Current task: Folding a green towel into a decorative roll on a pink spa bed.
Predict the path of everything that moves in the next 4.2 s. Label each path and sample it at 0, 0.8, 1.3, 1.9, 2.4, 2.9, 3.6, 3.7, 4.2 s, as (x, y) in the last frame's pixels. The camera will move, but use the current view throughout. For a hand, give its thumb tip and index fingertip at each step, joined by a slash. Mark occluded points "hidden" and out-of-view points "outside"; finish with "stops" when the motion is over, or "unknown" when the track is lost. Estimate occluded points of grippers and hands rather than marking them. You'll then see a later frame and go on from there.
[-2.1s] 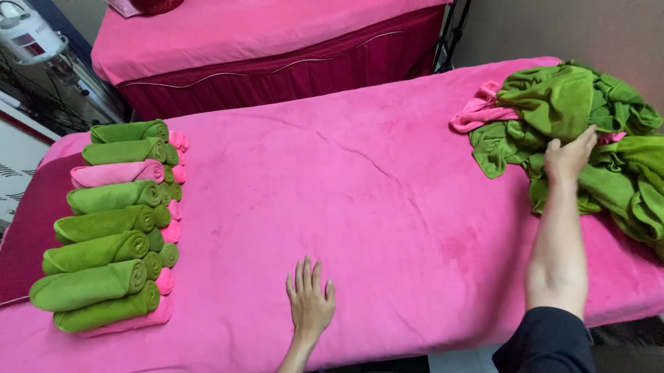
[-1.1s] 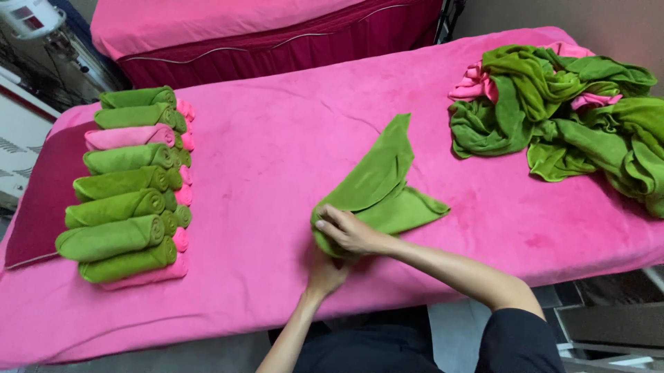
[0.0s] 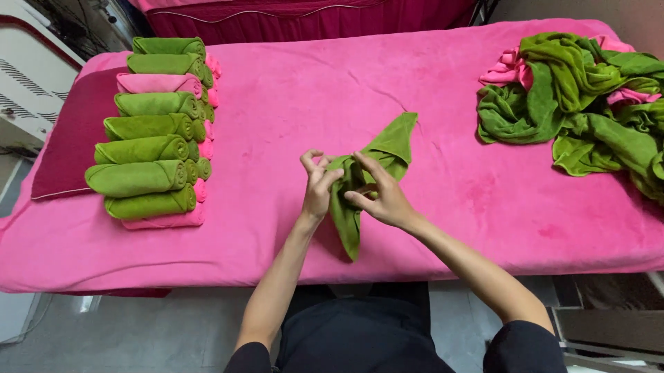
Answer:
green towel: (368, 176) (373, 170) (381, 118) (383, 93) (356, 155) (360, 75) (339, 206) (340, 223) (342, 205)
left hand: (339, 170)/(322, 155) (371, 205)/(360, 194) (223, 94)/(238, 75) (245, 51)/(264, 37) (282, 88)/(286, 77) (90, 132)/(129, 126) (254, 309)/(258, 311) (247, 329)/(251, 331) (302, 200)/(308, 197)
right hand: (347, 195)/(355, 151) (396, 140)/(386, 131) (533, 61)/(519, 51) outside (460, 74)/(457, 78) (628, 158)/(622, 137) (443, 297)/(437, 296) (451, 316)/(445, 315) (411, 205)/(407, 202)

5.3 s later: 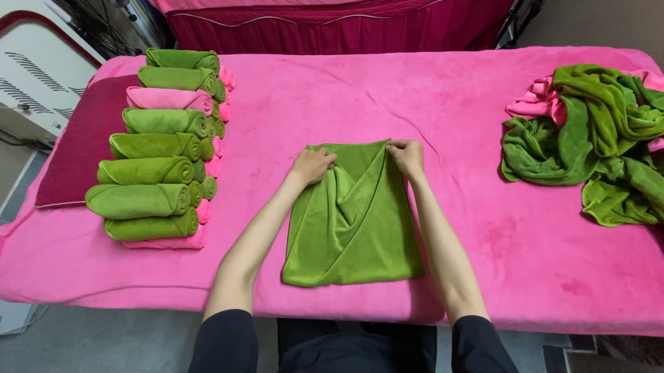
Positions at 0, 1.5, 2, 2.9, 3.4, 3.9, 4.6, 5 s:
green towel: (354, 216) (366, 209) (389, 170) (369, 209) (374, 195) (401, 217) (379, 226) (371, 209)
left hand: (330, 164)/(333, 157) (311, 167)/(315, 159) (305, 172)/(300, 173) (310, 200)/(310, 193) (296, 161)/(293, 153) (252, 170)/(253, 165) (291, 148)/(290, 140) (314, 134)/(315, 131)
right hand: (386, 148)/(387, 142) (446, 143)/(449, 136) (533, 130)/(539, 123) (427, 213)/(429, 204) (492, 182)/(503, 175) (554, 196)/(571, 191) (503, 170)/(512, 163) (444, 147)/(448, 142)

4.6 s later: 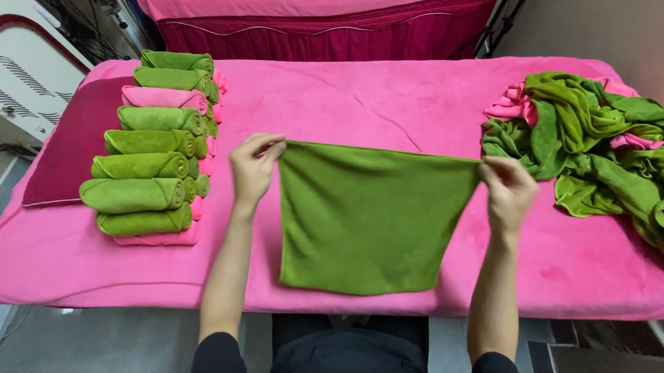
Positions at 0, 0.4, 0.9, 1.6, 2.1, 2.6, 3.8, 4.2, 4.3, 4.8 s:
green towel: (368, 218) (360, 208) (358, 211) (359, 206) (361, 205) stops
left hand: (284, 144)/(283, 136) (304, 136)/(306, 133) (303, 143)/(306, 140) (347, 168)/(346, 155) (347, 164)/(347, 151) (346, 165)/(342, 150) (296, 258)/(303, 253) (294, 258)/(302, 254) stops
right hand: (481, 164)/(489, 157) (428, 148)/(432, 143) (418, 150)/(420, 147) (358, 166)/(361, 158) (361, 160)/(364, 150) (386, 155)/(390, 145) (424, 265)/(424, 254) (419, 263)/(420, 254) (426, 262)/(426, 254) (434, 260)/(435, 252)

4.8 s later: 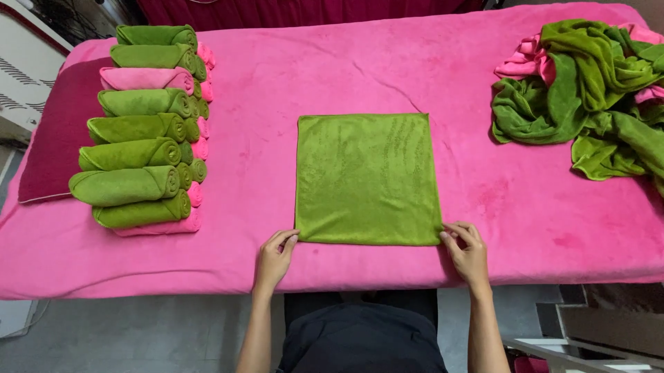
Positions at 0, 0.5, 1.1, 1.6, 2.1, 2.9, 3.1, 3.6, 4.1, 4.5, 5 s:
left hand: (295, 237)/(301, 233) (293, 236)/(299, 232) (293, 243)/(298, 238) (323, 217)/(326, 208) (359, 216)/(354, 197) (338, 233)/(316, 215) (333, 218)/(315, 205) (365, 199)/(356, 180) (353, 207)/(340, 183) (370, 217)/(365, 196) (372, 224)/(369, 201)
right hand: (441, 234)/(443, 225) (442, 239)/(436, 232) (444, 244)/(438, 238) (415, 233)/(410, 218) (365, 225)/(366, 206) (340, 216)/(353, 192) (340, 220)/(352, 195) (344, 250)/(357, 223) (350, 218)/(351, 195) (354, 228)/(349, 201) (357, 239)/(353, 213)

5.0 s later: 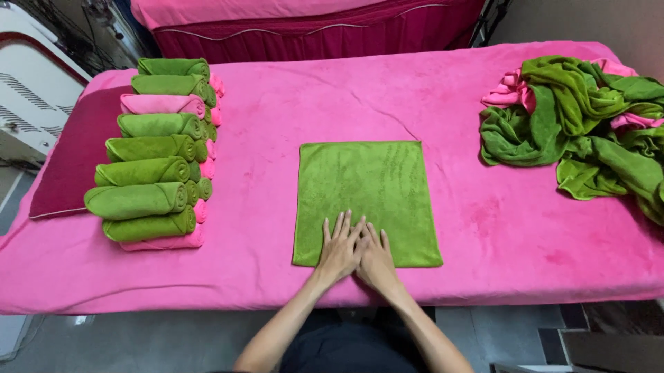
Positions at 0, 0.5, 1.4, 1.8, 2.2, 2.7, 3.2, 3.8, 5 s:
green towel: (365, 203) (364, 204) (361, 202) (362, 203) (362, 204) (362, 205) (361, 202) (355, 194) (363, 196)
left hand: (369, 237)/(366, 216) (367, 223)/(363, 205) (320, 232)/(302, 215) (355, 221)/(342, 203) (324, 224)/(312, 209) (353, 209)/(348, 195) (347, 186)/(341, 175) (343, 164)/(340, 151) (310, 142)/(303, 136)
right hand: (355, 254)/(352, 228) (357, 233)/(355, 210) (400, 238)/(415, 221) (364, 223)/(372, 205) (400, 224)/(413, 209) (366, 210)/(373, 193) (366, 190)/(370, 174) (353, 164)/(358, 151) (385, 147)/(396, 134)

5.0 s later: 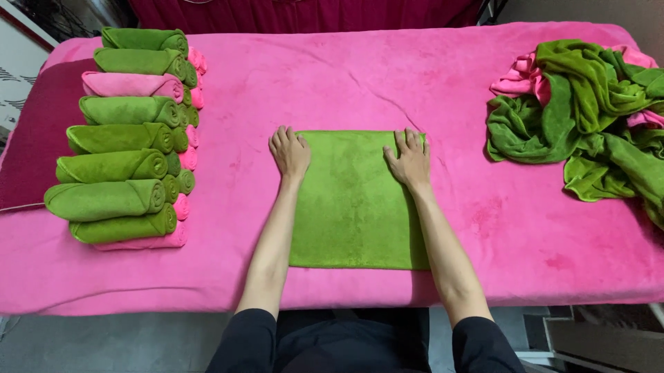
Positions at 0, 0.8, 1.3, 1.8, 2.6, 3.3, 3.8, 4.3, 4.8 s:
left hand: (300, 137)/(292, 128) (308, 138)/(303, 135) (307, 125)/(311, 122) (311, 123)/(316, 128) (317, 120)/(321, 128) (321, 119)/(324, 125) (320, 119)/(323, 126) (323, 125)/(326, 132) (324, 124)/(328, 129)
right hand: (383, 146)/(396, 130) (382, 145)/(394, 129) (380, 144)/(393, 128) (310, 203)/(306, 178) (353, 155)/(354, 138) (280, 228)/(274, 204) (296, 212)/(290, 196) (351, 151)/(354, 134) (318, 181)/(317, 165)

